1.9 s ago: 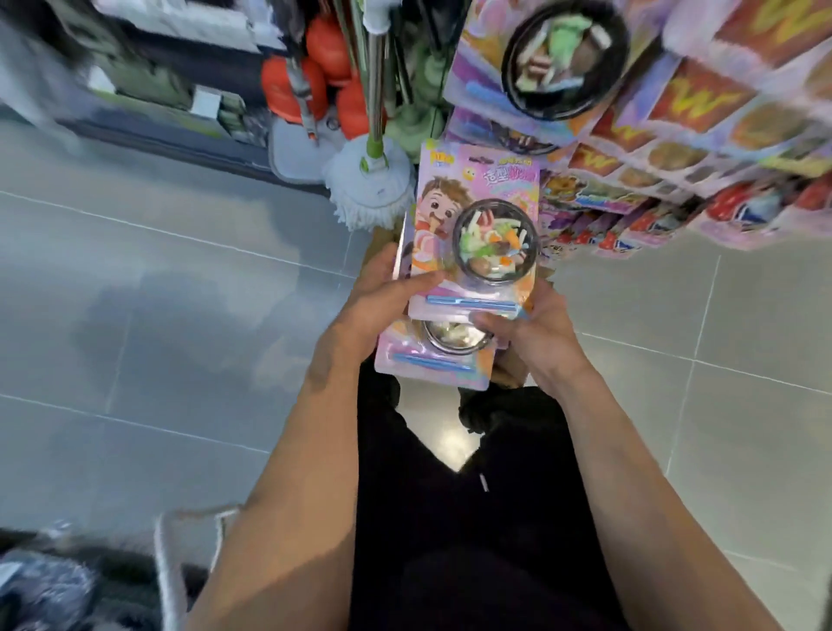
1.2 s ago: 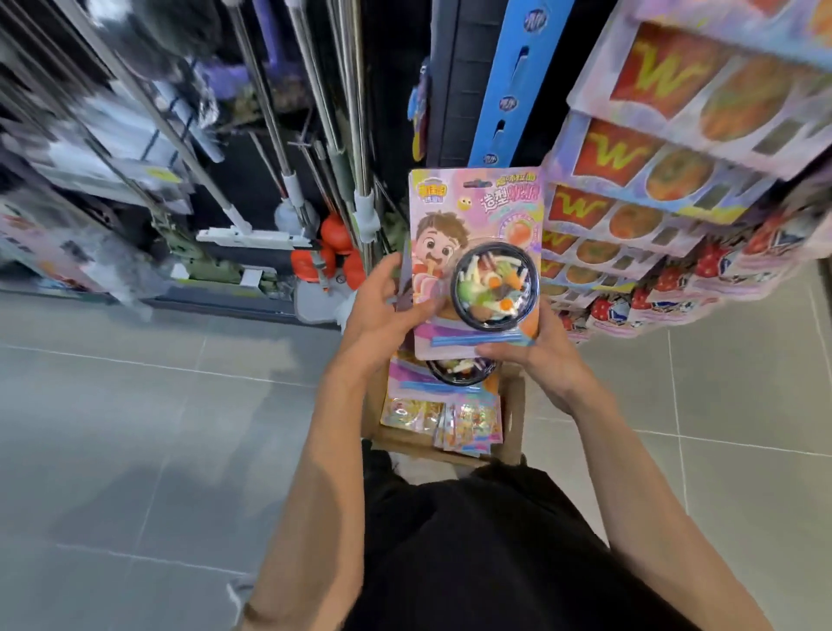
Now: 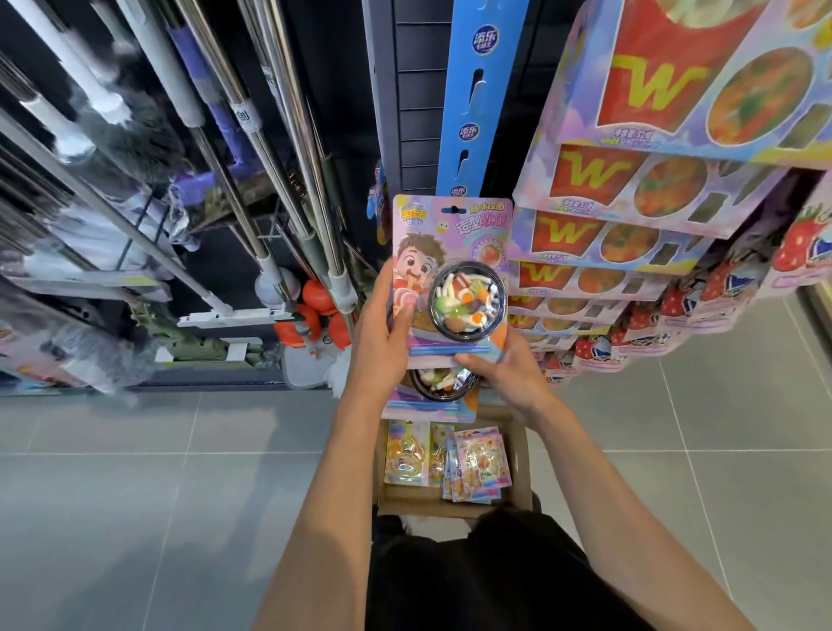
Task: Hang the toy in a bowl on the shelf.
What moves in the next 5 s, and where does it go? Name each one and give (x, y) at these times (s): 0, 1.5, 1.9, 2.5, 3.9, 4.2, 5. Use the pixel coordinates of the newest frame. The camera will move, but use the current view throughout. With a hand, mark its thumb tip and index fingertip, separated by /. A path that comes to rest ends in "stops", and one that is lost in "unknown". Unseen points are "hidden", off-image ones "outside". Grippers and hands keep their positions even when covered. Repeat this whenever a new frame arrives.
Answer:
pink carded toy with black food bowl: (451, 281) (446, 289) (447, 294) (441, 332) stops
pink carded toy with black food bowl: (433, 388) (428, 393) (427, 402) (362, 387) (449, 225) (448, 230) (448, 255)
left hand: (413, 296)/(394, 256) (410, 299)/(417, 320) (396, 318)/(413, 340) (321, 367)/(318, 355) (435, 270)/(410, 242) (433, 275)/(410, 248) (435, 297)/(411, 273)
right hand: (453, 357)/(464, 324) (450, 355)/(451, 348) (434, 388)/(445, 373) (384, 419)/(381, 386) (489, 273)/(504, 270) (487, 279)/(504, 281) (481, 296)/(498, 298)

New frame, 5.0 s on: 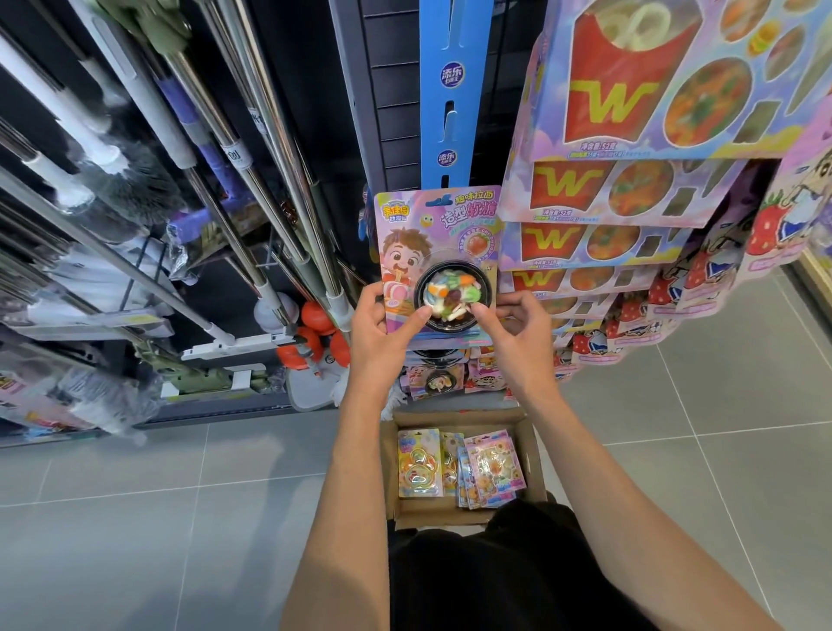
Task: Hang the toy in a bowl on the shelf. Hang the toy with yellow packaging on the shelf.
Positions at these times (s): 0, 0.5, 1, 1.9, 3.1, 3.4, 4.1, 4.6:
yellow carded paw-plate toy: (420, 463) (420, 463) (420, 463) (420, 463) (419, 462) (420, 460) (434, 480) (440, 470)
yellow carded paw-plate toy: hidden hidden hidden hidden (431, 446) (437, 443) (422, 447) (418, 466)
left hand: (431, 308)/(406, 287) (418, 329)/(378, 313) (383, 439)/(384, 442) (416, 483)/(419, 482) (419, 498)/(414, 488) (412, 492)/(410, 497) (422, 487)/(421, 488) (427, 473)/(420, 477)
right hand: (474, 303)/(491, 303) (491, 323)/(503, 321) (497, 443)/(493, 445) (469, 495)/(465, 497) (414, 472)/(435, 467) (421, 476)/(439, 471) (434, 493)/(448, 492) (452, 480)/(468, 467)

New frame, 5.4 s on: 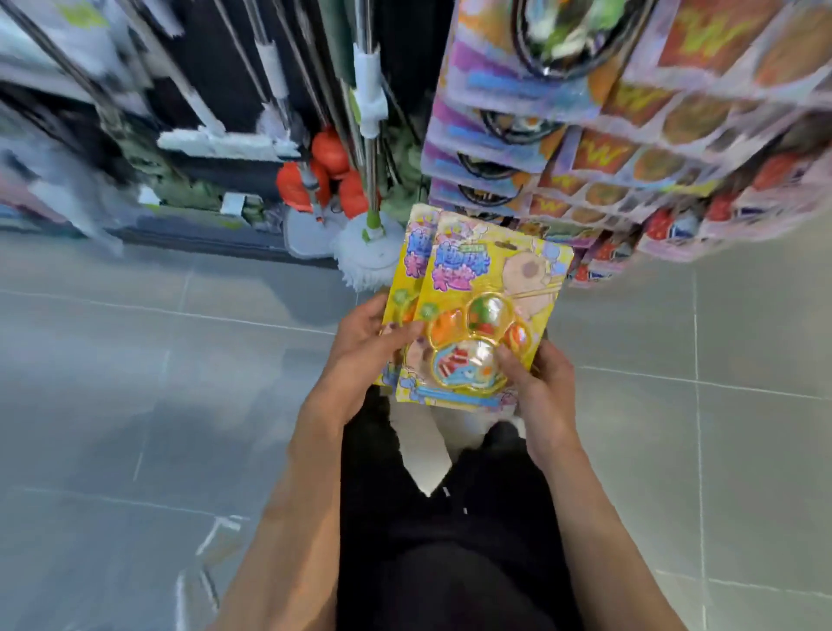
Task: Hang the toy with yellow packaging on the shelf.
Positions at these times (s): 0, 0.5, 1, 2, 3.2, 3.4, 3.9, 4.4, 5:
yellow carded paw-plate toy: (481, 312) (610, 83) outside outside outside outside outside stops
yellow carded paw-plate toy: (408, 286) (441, 105) outside outside outside outside outside outside outside
left hand: (421, 331)/(423, 309) (494, 93)/(464, 54) outside outside outside outside unknown
right hand: (493, 349)/(500, 336) (632, 150)/(644, 129) outside outside outside outside outside outside outside

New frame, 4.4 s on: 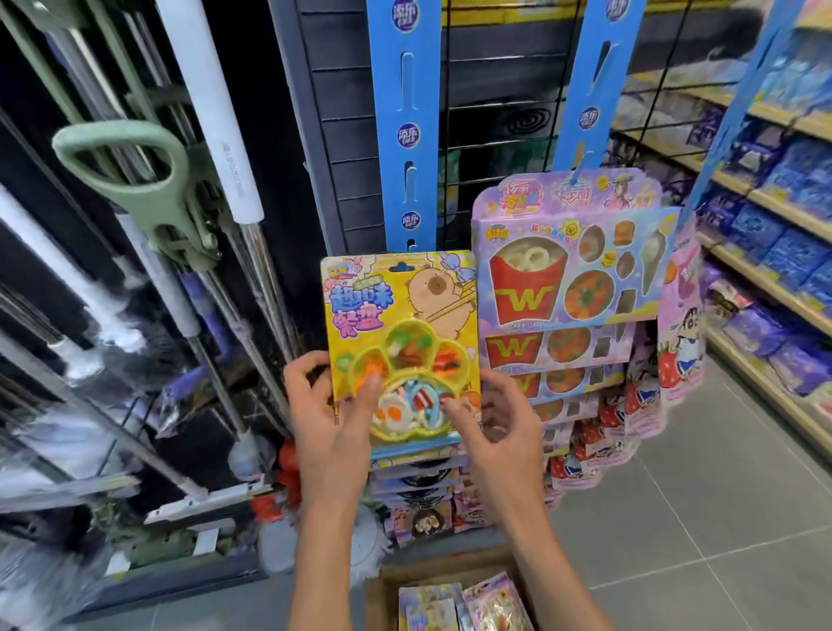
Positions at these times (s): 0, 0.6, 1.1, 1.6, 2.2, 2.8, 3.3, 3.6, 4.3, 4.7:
yellow carded paw-plate toy: (402, 351) (409, 328) (417, 323) (422, 337) (400, 439) stops
yellow carded paw-plate toy: (432, 617) (432, 617) (432, 617) (432, 617) (432, 617) (432, 617) (432, 617) (432, 617) outside outside
left hand: (384, 370)/(343, 354) (380, 346)/(350, 325) (383, 342)/(357, 321) (389, 354)/(365, 335) (378, 384)/(362, 378) (343, 502)/(337, 500) outside outside outside outside
right hand: (444, 399)/(466, 373) (458, 372)/(476, 354) (462, 370)/(478, 351) (464, 378)/(475, 363) (463, 413)/(483, 389) (495, 550)/(493, 549) outside outside outside outside

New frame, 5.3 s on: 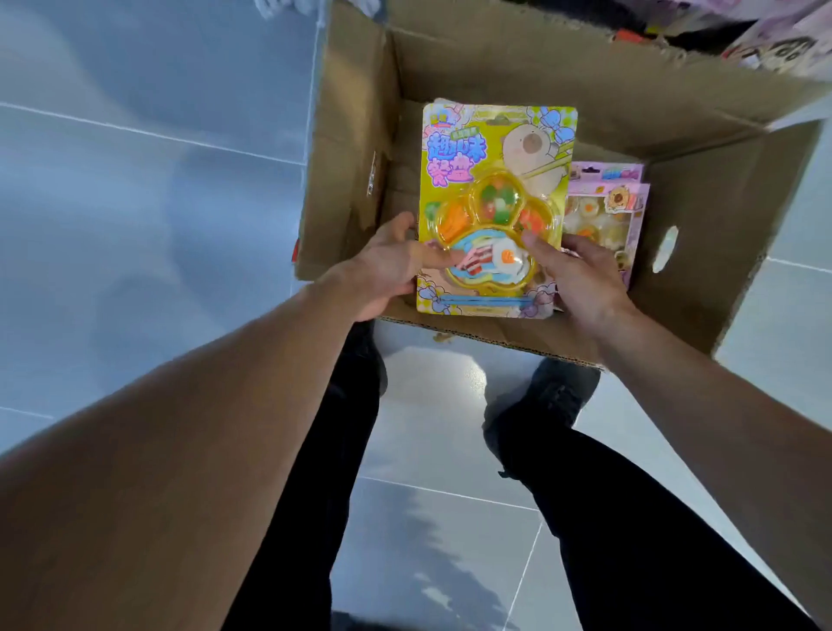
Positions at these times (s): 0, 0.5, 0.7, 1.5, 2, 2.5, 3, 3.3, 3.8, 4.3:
yellow carded paw-plate toy: (494, 211) (725, 224) hidden hidden hidden hidden hidden hidden hidden hidden
yellow carded paw-plate toy: (442, 104) outside hidden hidden hidden hidden hidden hidden hidden hidden
right hand: (523, 229)/(538, 234) (755, 376)/(831, 289) unknown

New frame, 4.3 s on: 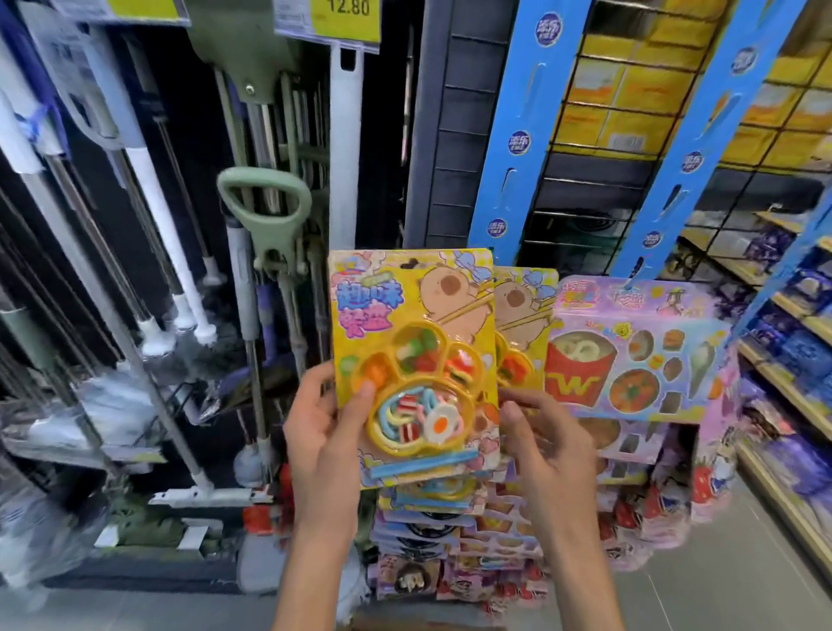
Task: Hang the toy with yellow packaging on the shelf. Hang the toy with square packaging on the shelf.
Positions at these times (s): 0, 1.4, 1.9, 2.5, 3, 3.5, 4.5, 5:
yellow carded paw-plate toy: (415, 364) (489, 305) (487, 293) (487, 293) hidden hidden hidden hidden
left hand: (370, 380)/(364, 363) (475, 328)/(426, 268) (420, 367)/(412, 343) (386, 467)/(393, 466) outside outside outside outside
right hand: (510, 398)/(497, 393) (543, 359)/(576, 315) (534, 387)/(539, 389) (510, 503)/(501, 500) outside outside outside outside

